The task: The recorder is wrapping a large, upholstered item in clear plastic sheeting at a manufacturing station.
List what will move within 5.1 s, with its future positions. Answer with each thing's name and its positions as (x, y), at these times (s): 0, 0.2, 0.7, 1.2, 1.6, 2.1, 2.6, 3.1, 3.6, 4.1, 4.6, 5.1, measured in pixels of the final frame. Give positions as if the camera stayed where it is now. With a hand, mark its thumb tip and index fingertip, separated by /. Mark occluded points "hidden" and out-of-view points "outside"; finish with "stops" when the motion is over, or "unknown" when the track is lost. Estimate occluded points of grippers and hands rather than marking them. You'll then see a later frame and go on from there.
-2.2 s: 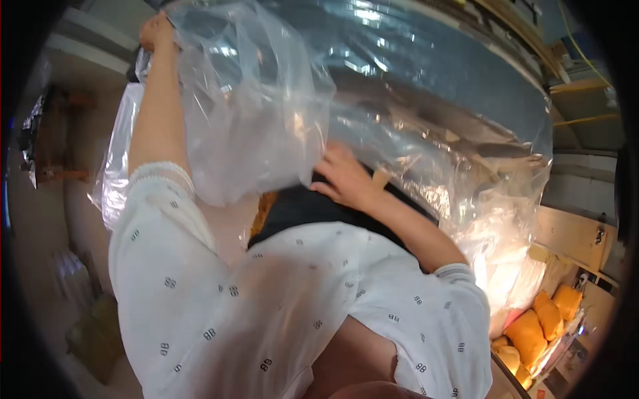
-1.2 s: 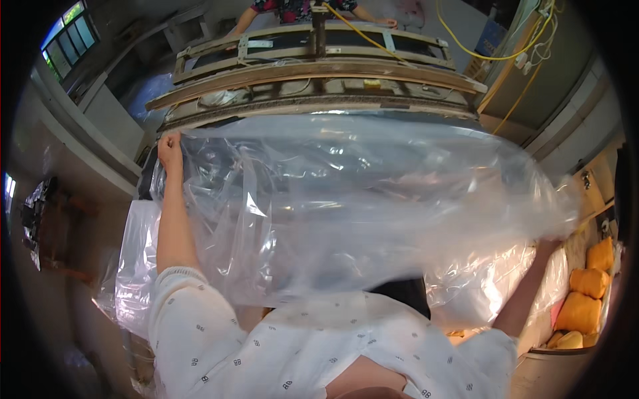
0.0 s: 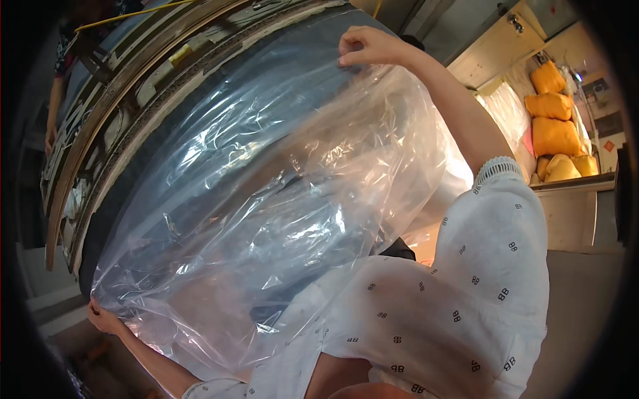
large clear plastic sheet: (275, 204) (270, 199) (257, 210) (229, 205) (225, 192) (224, 176) (232, 173) (234, 201) (297, 203) (273, 232) (267, 236) (309, 189)
left hand: (92, 299)/(92, 302) (92, 300)/(92, 303) (98, 337)/(94, 331) (88, 351)/(83, 344) (75, 273)/(75, 270) (70, 261)/(71, 265) (68, 270)/(69, 265) (66, 320)/(66, 318) (259, 82)/(254, 74) (104, 330)/(102, 325) (82, 305)/(79, 306) (82, 280)/(81, 280)
right hand: (345, 53)/(347, 41) (347, 44)/(354, 41) (303, 35)/(306, 30) outside (322, 2)/(322, 1) outside outside (315, 40)/(330, 44) (344, 71)/(350, 70) (360, 111)/(360, 108) (411, 197)/(407, 193) (483, 15)/(484, 10)

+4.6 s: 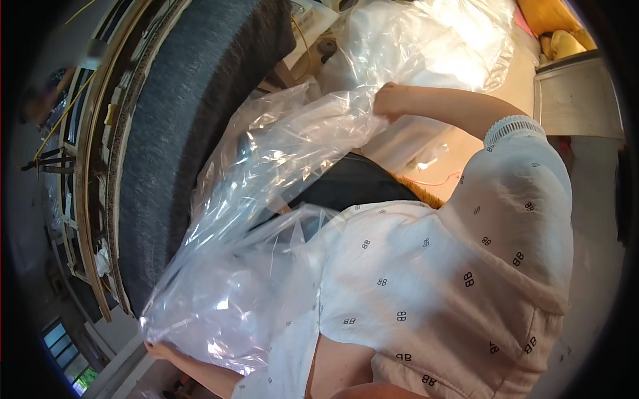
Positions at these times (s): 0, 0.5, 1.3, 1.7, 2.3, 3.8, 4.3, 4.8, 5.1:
large clear plastic sheet: (255, 214) (247, 162) (241, 217) (229, 205) (207, 214) (200, 217) (205, 217) (203, 222) (196, 210)
left hand: (149, 342)/(147, 344) (142, 322)/(142, 323) (142, 326)/(148, 331) (140, 323)/(145, 325) (155, 323)/(157, 321) (163, 353)/(163, 347) (176, 369)/(173, 364) (192, 381)/(189, 377) (135, 340)/(134, 338)
right hand: (387, 114)/(380, 112) outside (249, 5)/(260, 11) (255, 247)/(233, 242) (292, 41)/(296, 35) (177, 37)/(195, 27) (181, 43)/(188, 36) (158, 28)/(162, 24) (172, 2)/outside

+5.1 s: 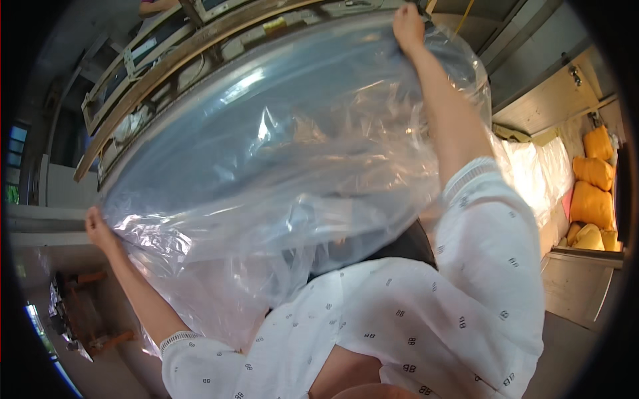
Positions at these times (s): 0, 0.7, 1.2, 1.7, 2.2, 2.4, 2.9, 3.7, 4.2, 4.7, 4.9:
large clear plastic sheet: (280, 170) (285, 146) (286, 142) (269, 164) (268, 200) (310, 202) (358, 173) (319, 198) (334, 201) (337, 144) (328, 157)
left hand: (88, 211)/(88, 209) (107, 168)/(106, 176) (98, 182)/(101, 180) (61, 241)/(61, 238) (97, 331)/(91, 328) (94, 278)/(84, 269) (377, 83)/(381, 72) (84, 206)/(83, 197) (75, 232)/(75, 234) (99, 223)/(99, 225) (96, 248)/(98, 255)
right hand: (399, 9)/(406, 8) (392, 12)/(402, 11) (407, 4)/(411, 9) (390, 28)/(390, 31) (340, 86)/(340, 82) (357, 99)/(354, 85) (393, 114)/(378, 92) (404, 142)/(407, 140) (514, 120)/(515, 116) (463, 48)/(468, 35) (443, 61)/(447, 38)

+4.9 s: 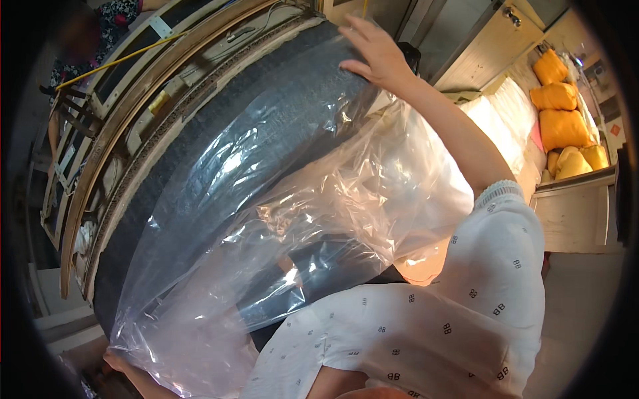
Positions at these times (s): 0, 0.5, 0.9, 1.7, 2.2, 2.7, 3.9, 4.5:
large clear plastic sheet: (265, 209) (249, 212) (233, 268) (171, 273) (168, 237) (271, 274) (274, 240) (261, 238)
left hand: (106, 344)/(110, 349) (95, 328)/(96, 330) (94, 307)/(94, 311) (93, 293)/(94, 293) (89, 309)/(92, 310) (91, 298)/(89, 298) (98, 322)/(98, 324) (103, 354)/(103, 351)
right hand: (349, 66)/(347, 36) (334, 36)/(345, 27) (272, 267)/(270, 269) (248, 211)/(226, 211) unknown

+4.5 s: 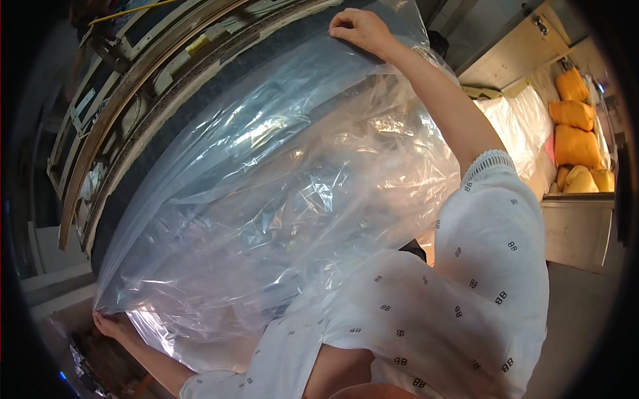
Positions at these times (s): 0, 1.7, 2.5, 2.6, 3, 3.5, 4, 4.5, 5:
large clear plastic sheet: (275, 195) (214, 199) (178, 224) (171, 234) (168, 245) (221, 214) (287, 191) (314, 168) (313, 145)
left hand: (97, 324)/(97, 322) (84, 243)/(85, 245) (73, 278)/(78, 273) (76, 288)/(81, 283) (85, 313)/(85, 307) (93, 327)/(93, 323) (84, 274)/(77, 270) (152, 145)/(152, 153) (152, 149)/(154, 155)
right hand: (324, 32)/(325, 29) outside outside outside (365, 29)/(369, 26) (289, 94)/(273, 77) (430, 101)/(429, 87) (408, 67)/(402, 68) (391, 19)/(386, 18)

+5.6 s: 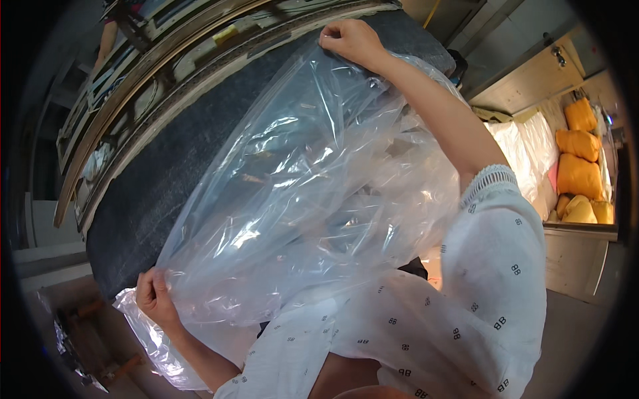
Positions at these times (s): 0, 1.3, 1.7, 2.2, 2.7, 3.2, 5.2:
large clear plastic sheet: (300, 190) (250, 188) (245, 180) (245, 171) (261, 182) (332, 258) (280, 171)
left hand: (156, 274)/(158, 273) (107, 174)/(111, 175) (110, 161)/(108, 175) (100, 177)/(103, 181) (92, 226)/(96, 225) (331, 119)/(337, 91) (100, 277)/(99, 277)
right hand: (328, 45)/(329, 42) (313, 16)/(316, 15) (312, 14)/(323, 10) (334, 1)/(342, 6) (330, 34)/(342, 44) (377, 143)/(350, 149) (425, 42)/(433, 30)

